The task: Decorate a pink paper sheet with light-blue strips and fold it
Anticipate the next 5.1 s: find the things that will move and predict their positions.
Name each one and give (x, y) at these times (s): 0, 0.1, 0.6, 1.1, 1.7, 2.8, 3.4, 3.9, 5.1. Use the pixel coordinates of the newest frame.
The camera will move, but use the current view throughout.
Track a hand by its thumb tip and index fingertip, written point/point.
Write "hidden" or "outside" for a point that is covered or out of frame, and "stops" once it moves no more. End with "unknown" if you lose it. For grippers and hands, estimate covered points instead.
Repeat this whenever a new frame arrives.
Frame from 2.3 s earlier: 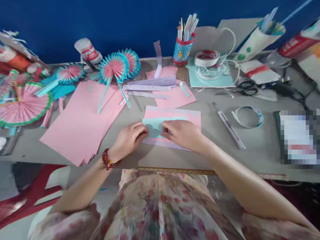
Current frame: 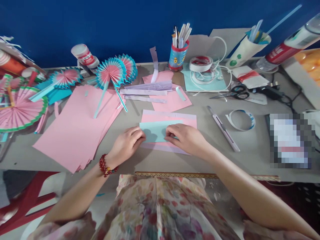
left hand: (145, 137)/(144, 141) (145, 137)/(144, 141) (147, 139)/(150, 138) (156, 147)/(163, 141) (161, 153)/(167, 141) (163, 157)/(170, 141) (148, 163)/(150, 142) (145, 166)/(146, 144) (157, 140)/(160, 138)
right hand: (168, 137)/(170, 139) (168, 137)/(170, 138) (167, 137)/(168, 137) (180, 136)/(182, 138) (182, 135)/(187, 139) (195, 152)/(193, 138) (178, 156)/(176, 137) (167, 142)/(164, 142) (175, 154)/(168, 152)

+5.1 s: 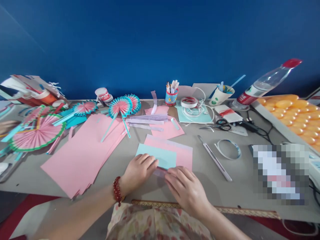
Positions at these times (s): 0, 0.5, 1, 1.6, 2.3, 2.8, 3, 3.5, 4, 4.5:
left hand: (155, 166)/(158, 164) (147, 164)/(147, 167) (147, 159)/(146, 161) stops
right hand: (170, 181)/(165, 178) (166, 168)/(167, 170) (164, 160)/(166, 161) (164, 160)/(166, 162) (164, 160)/(166, 163) (164, 160)/(166, 162) (164, 160)/(166, 163) (168, 160)/(170, 164) stops

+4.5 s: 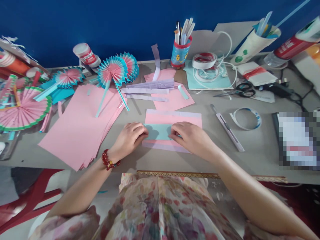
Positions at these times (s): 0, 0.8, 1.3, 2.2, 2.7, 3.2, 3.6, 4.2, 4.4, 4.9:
light-blue folded paper: (162, 132) (163, 132) (166, 131) (166, 132) (165, 131) (166, 132) (164, 132) (152, 124) (164, 123) (164, 136)
left hand: (147, 134)/(146, 137) (150, 142)/(161, 140) (151, 141)/(160, 141) (152, 143)/(160, 142) (169, 158)/(172, 137) (148, 156)/(147, 137) (145, 153)/(145, 139) (156, 143)/(160, 139) (152, 131)/(158, 123) (154, 143)/(156, 143)
right hand: (173, 134)/(175, 137) (179, 135)/(180, 136) (189, 134)/(187, 137) (187, 134)/(185, 136) (181, 149)/(173, 138) (192, 153)/(185, 138) (174, 140)/(172, 134) (164, 151)/(155, 137) (180, 156)/(171, 148) (183, 142)/(177, 140)

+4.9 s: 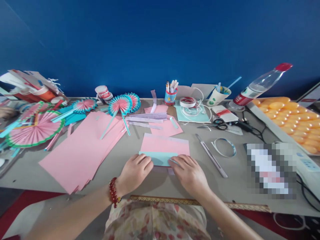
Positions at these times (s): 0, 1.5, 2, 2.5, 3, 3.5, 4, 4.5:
left hand: (150, 165)/(151, 166) (143, 155)/(143, 157) stops
right hand: (174, 165)/(169, 163) (162, 156)/(164, 156) (162, 156)/(164, 156) (162, 155)/(164, 156) (162, 156)/(164, 156) (164, 155)/(166, 156) stops

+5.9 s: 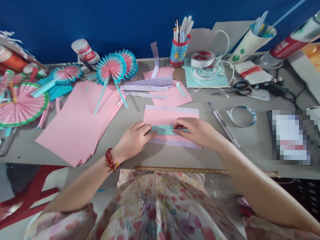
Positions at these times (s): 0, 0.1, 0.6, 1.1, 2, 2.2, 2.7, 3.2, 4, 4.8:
left hand: (150, 135)/(156, 133) (150, 136)/(156, 133) (149, 136)/(156, 133) (149, 135)/(155, 134) (148, 136)/(156, 133) (147, 137)/(156, 133) (146, 138)/(157, 133) (146, 140)/(157, 133) (164, 158)/(163, 134) (149, 160)/(147, 135)
right hand: (177, 130)/(176, 130) (181, 130)/(180, 130) (186, 129)/(185, 131) (186, 129)/(183, 131) (187, 130)/(183, 131) (187, 130)/(182, 130) (187, 130)/(182, 131) (187, 130)/(183, 132) (179, 141)/(168, 136) (193, 147)/(185, 133)

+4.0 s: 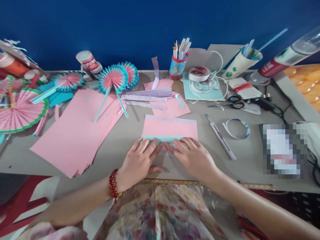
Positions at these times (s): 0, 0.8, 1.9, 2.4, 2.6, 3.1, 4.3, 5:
light-blue folded paper: (162, 139) (164, 141) (162, 139) (156, 138) (158, 131) (165, 138) (158, 142) (156, 141)
left hand: (163, 169)/(163, 144) (148, 171)/(146, 145) (142, 161)/(144, 145) (132, 160)/(135, 149) (149, 160)/(151, 144) (153, 139)/(159, 136) (149, 140)/(151, 141) (148, 137)/(149, 138)
right hand: (178, 152)/(168, 146) (192, 158)/(184, 144) (192, 149)/(187, 139) (166, 143)/(162, 141) (165, 146)/(165, 143) (177, 150)/(171, 146) (166, 141)/(166, 141) (165, 138)/(166, 137)

